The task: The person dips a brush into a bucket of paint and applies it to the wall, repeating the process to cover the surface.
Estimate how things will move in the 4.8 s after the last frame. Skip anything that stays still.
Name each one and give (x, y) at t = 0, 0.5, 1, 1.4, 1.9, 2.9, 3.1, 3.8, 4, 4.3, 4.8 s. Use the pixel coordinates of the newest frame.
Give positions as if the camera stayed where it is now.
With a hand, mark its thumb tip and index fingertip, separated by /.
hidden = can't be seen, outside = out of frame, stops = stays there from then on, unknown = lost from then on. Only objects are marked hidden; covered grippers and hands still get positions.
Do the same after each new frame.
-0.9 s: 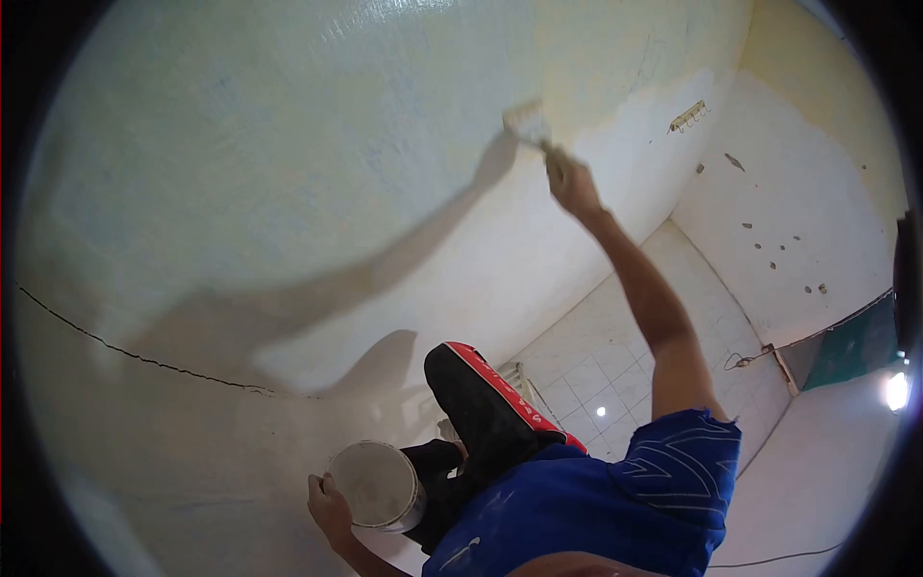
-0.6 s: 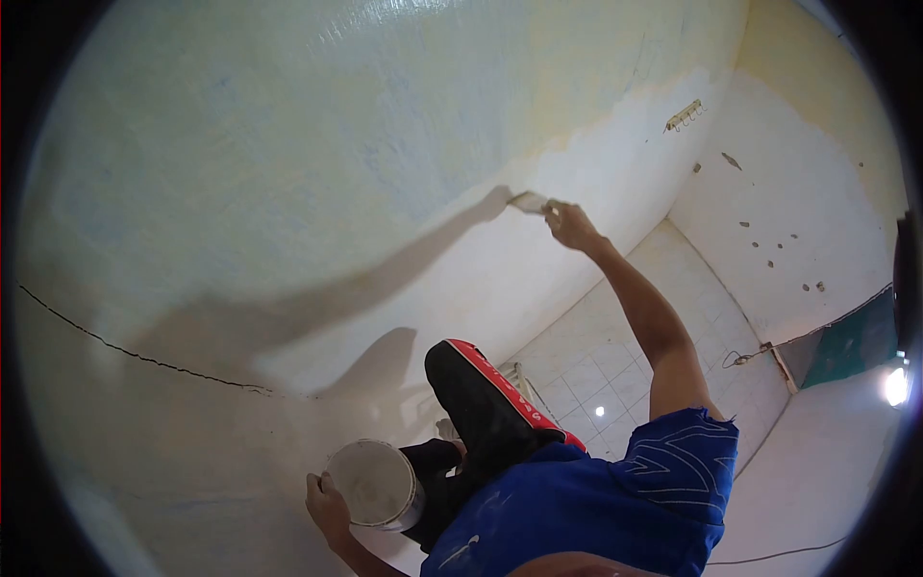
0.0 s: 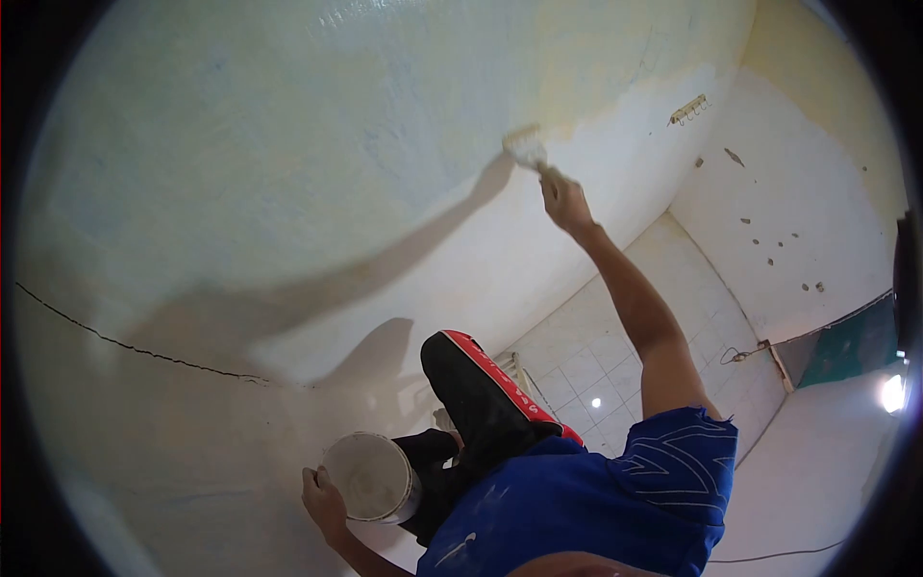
paint brush: (531, 153) (529, 80) (531, 198) (554, 23) (531, 207) (543, 177) (552, 63) (405, 307) (397, 258) hidden hidden
left hand: (319, 469)/(321, 482) (320, 469)/(322, 482) (319, 471)/(321, 484) (319, 470)/(321, 484) (316, 472)/(318, 484) (316, 470)/(318, 483) (318, 473)/(320, 485) (315, 483)/(319, 486) (316, 484)/(318, 494) (314, 490)/(317, 493) (316, 480)/(318, 485)
right hand: (545, 175)/(541, 167) (553, 97)/(550, 88) (546, 210)/(544, 203) (573, 55)/(573, 50) (548, 212)/(548, 204) (557, 182)/(557, 177) (576, 73)/(574, 65) (447, 327)/(439, 309) (446, 279)/(440, 260) unknown

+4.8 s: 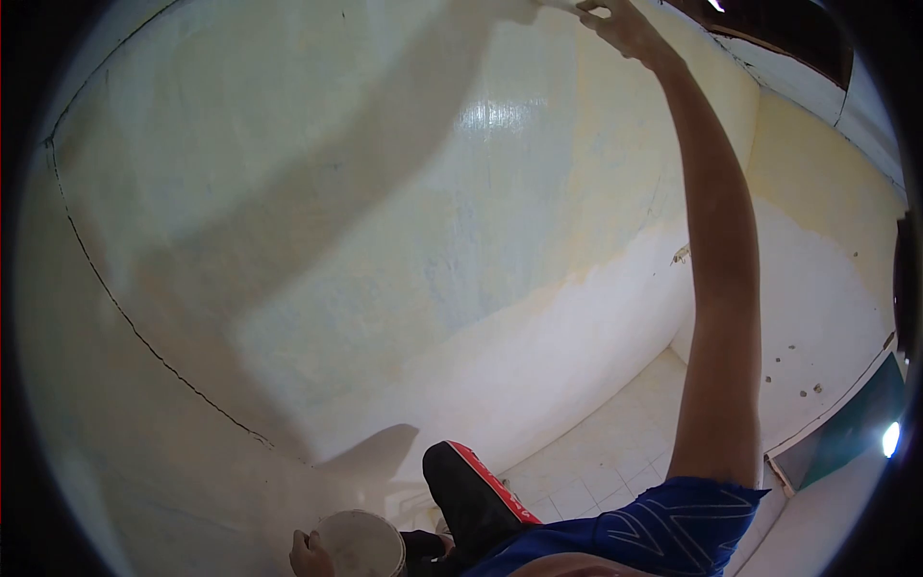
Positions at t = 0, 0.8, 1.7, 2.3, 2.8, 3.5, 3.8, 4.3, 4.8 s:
paint brush: (561, 6) (555, 129) (558, 182) (556, 131) (581, 130) (545, 340) (568, 217) (538, 391) (502, 407)
right hand: (587, 5)/outside (586, 129)/(586, 124) (587, 176)/(582, 170) (574, 158)/(573, 145) (597, 159)/(600, 154) (559, 341)/(559, 336) (587, 235)/(586, 226) (547, 395)/(548, 393) (514, 426)/(513, 420)

